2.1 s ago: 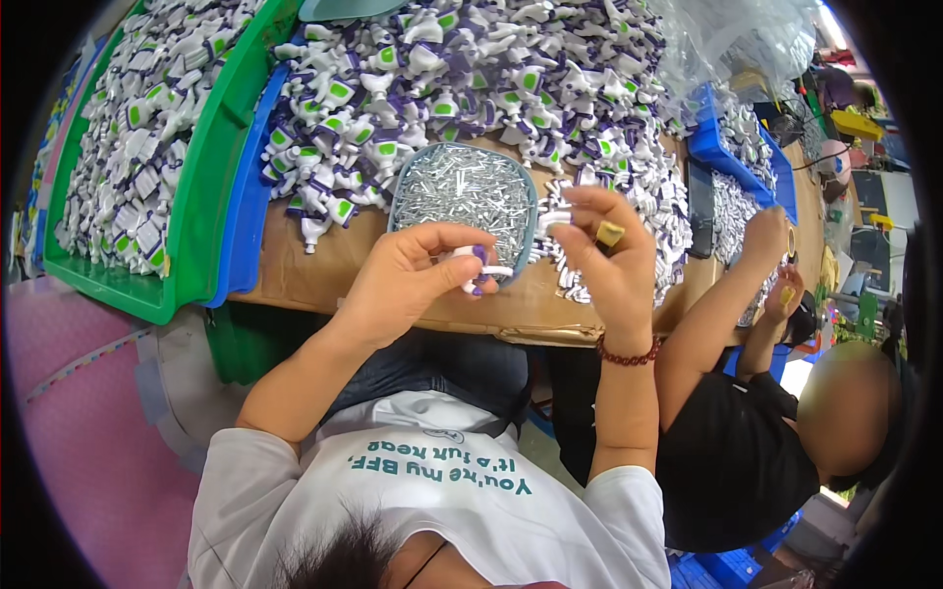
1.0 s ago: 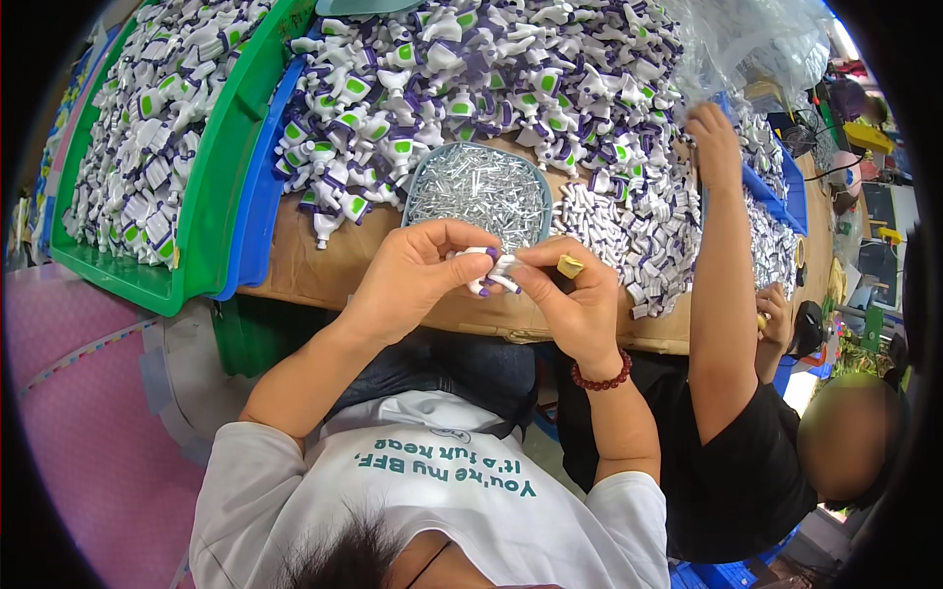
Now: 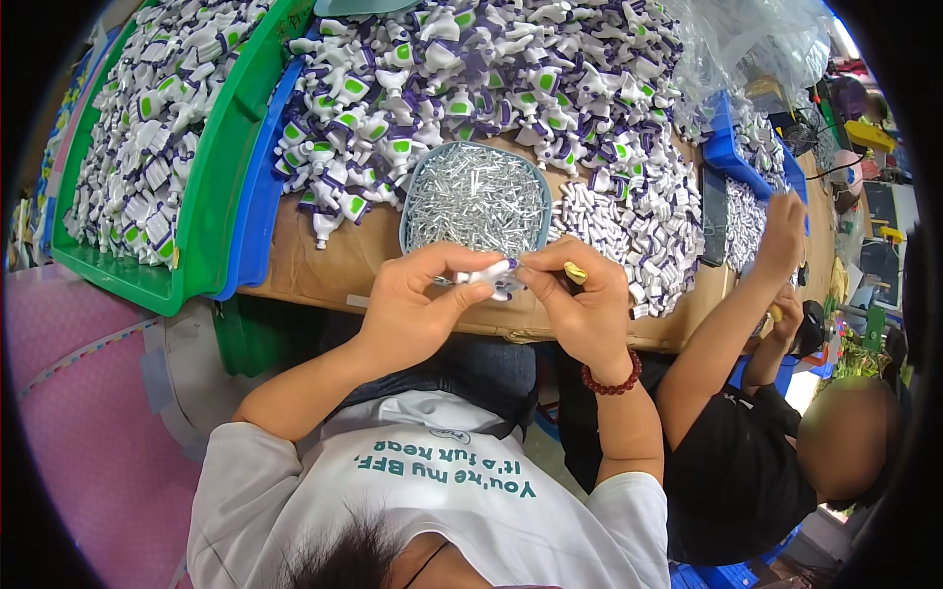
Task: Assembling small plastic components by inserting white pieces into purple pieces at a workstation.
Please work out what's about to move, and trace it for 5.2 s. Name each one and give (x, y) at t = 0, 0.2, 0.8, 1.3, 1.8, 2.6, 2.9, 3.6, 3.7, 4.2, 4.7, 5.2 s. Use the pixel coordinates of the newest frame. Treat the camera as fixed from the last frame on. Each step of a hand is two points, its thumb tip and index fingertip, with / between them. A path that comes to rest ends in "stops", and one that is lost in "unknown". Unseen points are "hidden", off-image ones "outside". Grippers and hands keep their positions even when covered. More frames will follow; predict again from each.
small yellow-handled tool: (575, 272) (553, 271) (545, 275) (498, 298) (482, 305) (527, 271) (520, 277) (490, 294) (490, 297) (492, 265) (518, 230) (547, 227)
white and purple toy body: (486, 274) (483, 264) (491, 282) (480, 274) (474, 283) (490, 283) (485, 288) (483, 271) (481, 275) (445, 240) hidden hidden
left hand: (482, 289)/(493, 256) (481, 279)/(492, 249) (493, 296)/(486, 294) (476, 243)/(494, 279) (474, 274)/(477, 298) (489, 302)/(476, 293) (479, 302)/(466, 293) (482, 255)/(495, 282) (481, 264)/(487, 285) (438, 241)/(456, 265) (361, 223)/(372, 196) (395, 203)/(401, 182)
right hand: (526, 276)/(525, 265) (521, 269)/(518, 258) (515, 277)/(513, 255) (487, 318)/(489, 234) (474, 320)/(468, 258) (501, 281)/(504, 269) (488, 282)/(492, 274) (479, 313)/(476, 236) (477, 316)/(472, 242) (484, 286)/(473, 240) (523, 236)/(520, 222) (522, 230)/(522, 218)

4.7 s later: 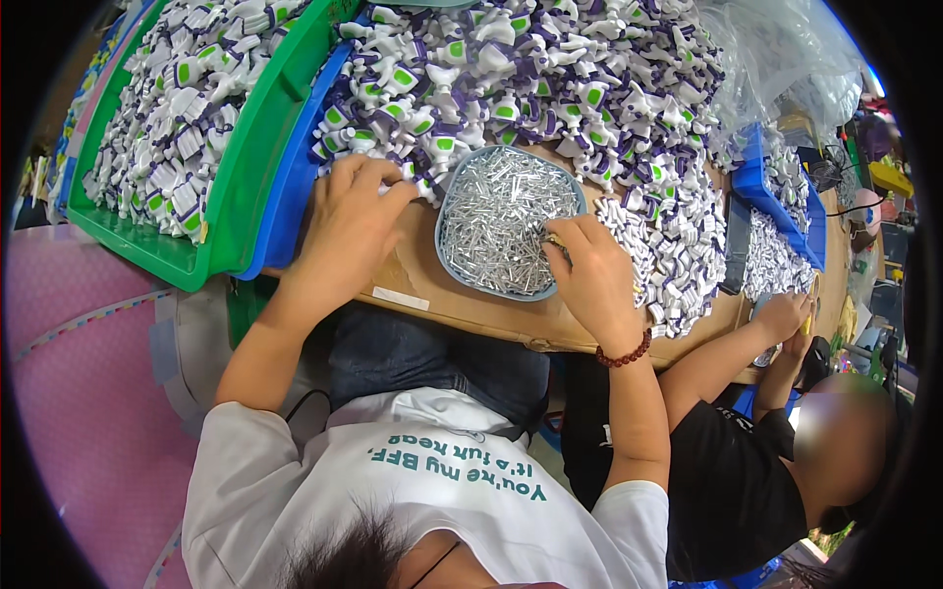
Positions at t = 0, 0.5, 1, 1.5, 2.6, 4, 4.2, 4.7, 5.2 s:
small yellow-handled tool: (553, 240) (583, 241) (602, 271) (590, 280) (667, 273) (611, 278) (611, 287) (592, 315) (571, 321)
white and purple toy body: hidden (425, 185) (530, 247) (518, 243) (508, 232) (536, 268) (537, 270) (528, 270) (529, 276)
narrow white plastic piece: hidden hidden hidden hidden (624, 253) (559, 270) (560, 270) (549, 277) hidden
left hand: (398, 216)/(412, 190) (439, 200)/(447, 179) (524, 251)/(533, 236) (526, 257)/(531, 236) (508, 231)/(526, 216) (524, 258)/(538, 260) (521, 259)/(539, 264) (517, 260)/(532, 258) (527, 305)/(537, 289)
right hand: (557, 247)/(555, 233) (559, 241)/(560, 229) (555, 265)/(560, 256) (552, 270)/(556, 259) (623, 259)/(625, 252) (571, 277)/(564, 263) (571, 281)/(564, 267) (564, 290)/(559, 273) (564, 304)/(554, 277)

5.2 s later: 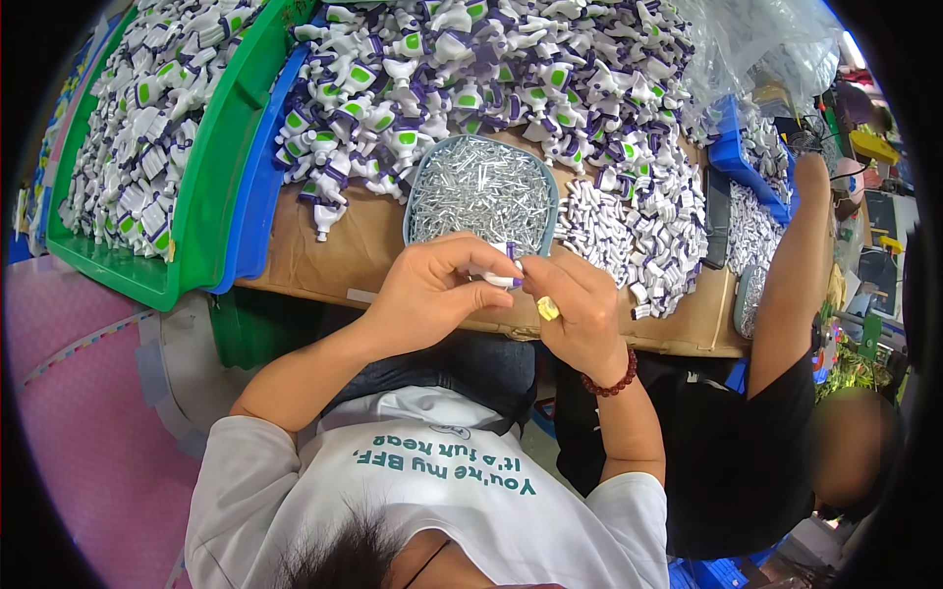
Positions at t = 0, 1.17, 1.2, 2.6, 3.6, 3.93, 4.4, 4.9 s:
small yellow-handled tool: (547, 308) (666, 241) (666, 249) (598, 265) (562, 258) (510, 301) (498, 303) (535, 246)
white and purple toy body: (500, 265) (493, 255) (496, 255) (499, 262) (486, 247) (496, 263) (486, 280) (279, 86)
wide white ribbed plastic piece: hidden (634, 219) (620, 233) (529, 257) hidden hidden hidden hidden
left hand: (500, 295)/(508, 278) (493, 257)/(506, 241) (497, 258)/(510, 242) (498, 257)/(506, 248) (489, 252)/(500, 259) (498, 250)/(511, 273) (485, 274)/(499, 292) (239, 119)/(307, 90)
right hand: (539, 291)/(526, 265) (635, 227)/(635, 212) (626, 230)/(625, 215) (541, 267)/(543, 253) (541, 282)/(544, 219) (498, 320)/(504, 236) (488, 313)/(486, 255) (509, 268)/(502, 223)

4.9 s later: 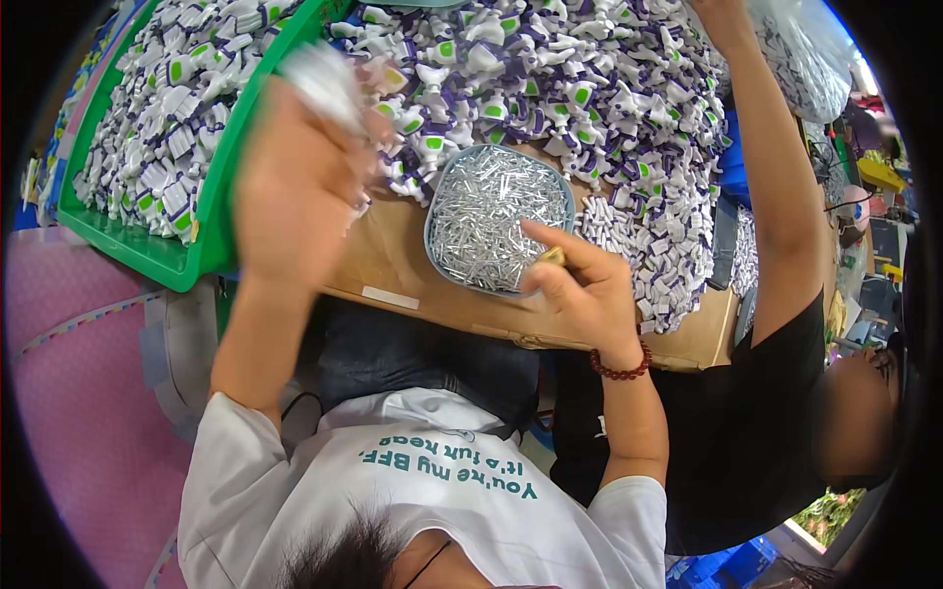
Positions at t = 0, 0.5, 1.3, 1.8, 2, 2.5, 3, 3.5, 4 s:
small yellow-handled tool: (551, 256) (554, 261) (590, 256) (580, 282) (577, 285) (586, 284) (574, 291) (619, 272) (606, 293)
white and purple toy body: (351, 211) (350, 211) (501, 258) (512, 248) (514, 256) (515, 253) (501, 238) (509, 261) (521, 280)
left hand: (282, 108)/(351, 88) (355, 231)/(351, 207) (498, 272)/(504, 245) (504, 250)/(521, 235) (512, 258)/(526, 236) (522, 267)/(534, 240) (503, 239)/(517, 220) (511, 267)/(521, 250) (518, 278)/(532, 269)
right hand: (526, 276)/(521, 232) (548, 265)/(550, 255) (549, 257)/(545, 238) (542, 270)/(543, 257) (540, 272)/(543, 258) (544, 271)/(550, 250) (566, 295)/(571, 273) (601, 269)/(609, 252) (552, 291)/(550, 275)

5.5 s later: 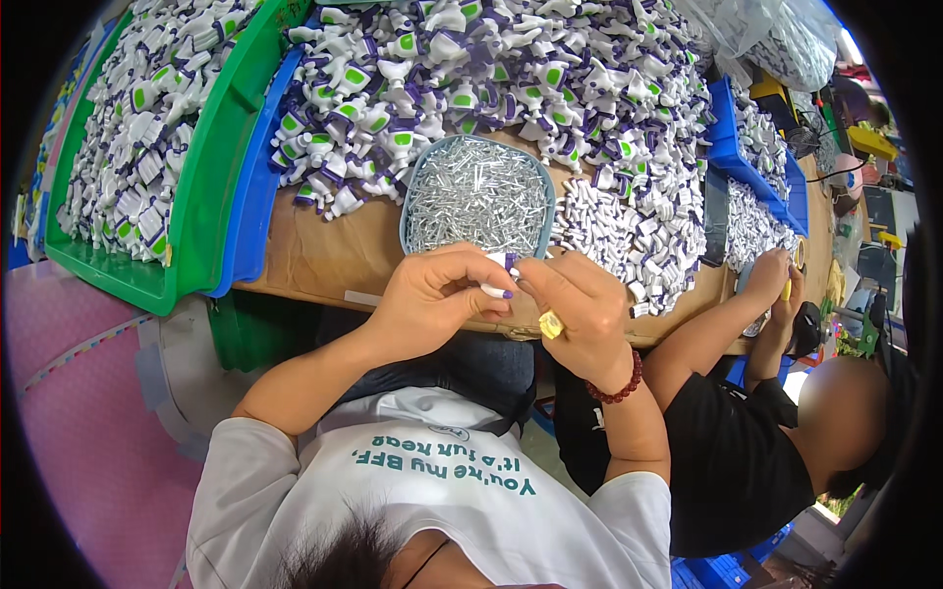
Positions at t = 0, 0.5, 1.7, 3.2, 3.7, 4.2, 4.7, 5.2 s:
small yellow-handled tool: (550, 324) (552, 319) (534, 315) (605, 242) (595, 260) (580, 267) (564, 261) (505, 298)
white and purple toy body: (500, 275) (501, 273) (493, 261) (492, 245) (493, 255) (494, 259) (490, 252) (494, 264)
narrow white plastic piece: (516, 272) (518, 269) hidden (525, 250) (523, 263) hidden hidden hidden
wide white ribbed plastic piece: hidden hidden hidden (541, 223) (525, 249) hidden hidden hidden
left hand: (494, 300)/(509, 286) (496, 300)/(507, 286) (494, 276)/(504, 259) (487, 241)/(500, 229) (489, 250)/(501, 239) (498, 276)/(498, 252) (490, 257)/(498, 261) (493, 241)/(504, 278)
right hand: (540, 300)/(525, 269) (539, 297)/(526, 268) (530, 291)/(521, 260) (549, 234)/(546, 212) (538, 257)/(534, 241) (531, 263)/(528, 250) (532, 267)/(531, 210) (489, 324)/(496, 226)

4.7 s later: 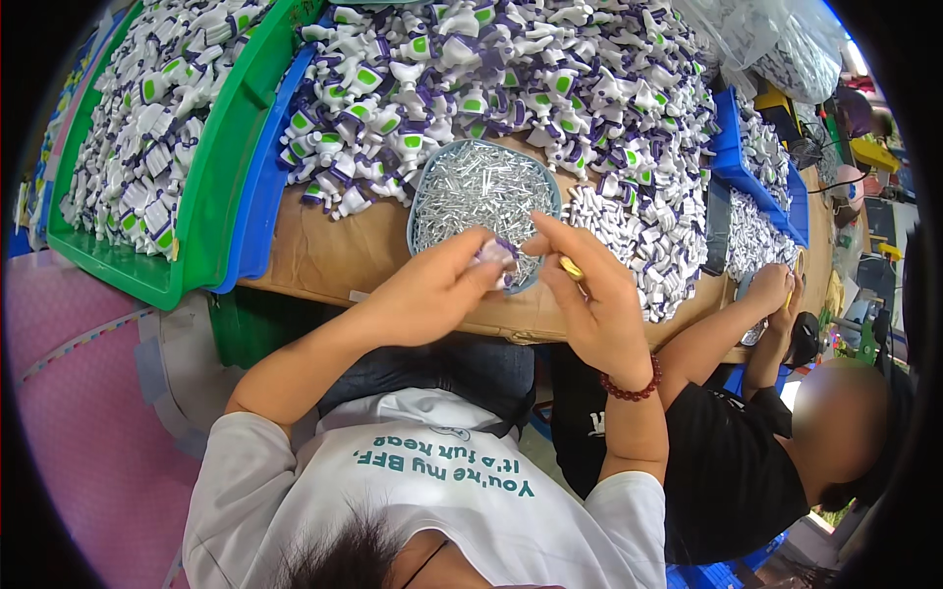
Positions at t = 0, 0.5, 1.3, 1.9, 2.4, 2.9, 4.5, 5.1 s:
small yellow-handled tool: (570, 268) (511, 303) (495, 303) (516, 275) (529, 273) (546, 261) (608, 329) (576, 353)
white and purple toy body: (497, 256) (501, 269) (480, 287) (478, 268) (407, 176) hidden hidden hidden
white and purple toy body: hidden hidden hidden hidden hidden (353, 169) (489, 324) (500, 290)
left hand: (498, 261)/(504, 266) (501, 246)/(510, 283) (477, 274)/(479, 305) (470, 227)/(491, 286) (365, 139)/(419, 144) (373, 195)/(372, 157) (476, 322)/(481, 307) (493, 287)/(508, 269)
right hand: (539, 273)/(539, 217) (494, 327)/(504, 232) (484, 319)/(477, 260) (504, 292)/(490, 244) (522, 287)/(511, 242) (540, 271)/(536, 245) (555, 327)/(550, 311) (539, 347)/(530, 331)

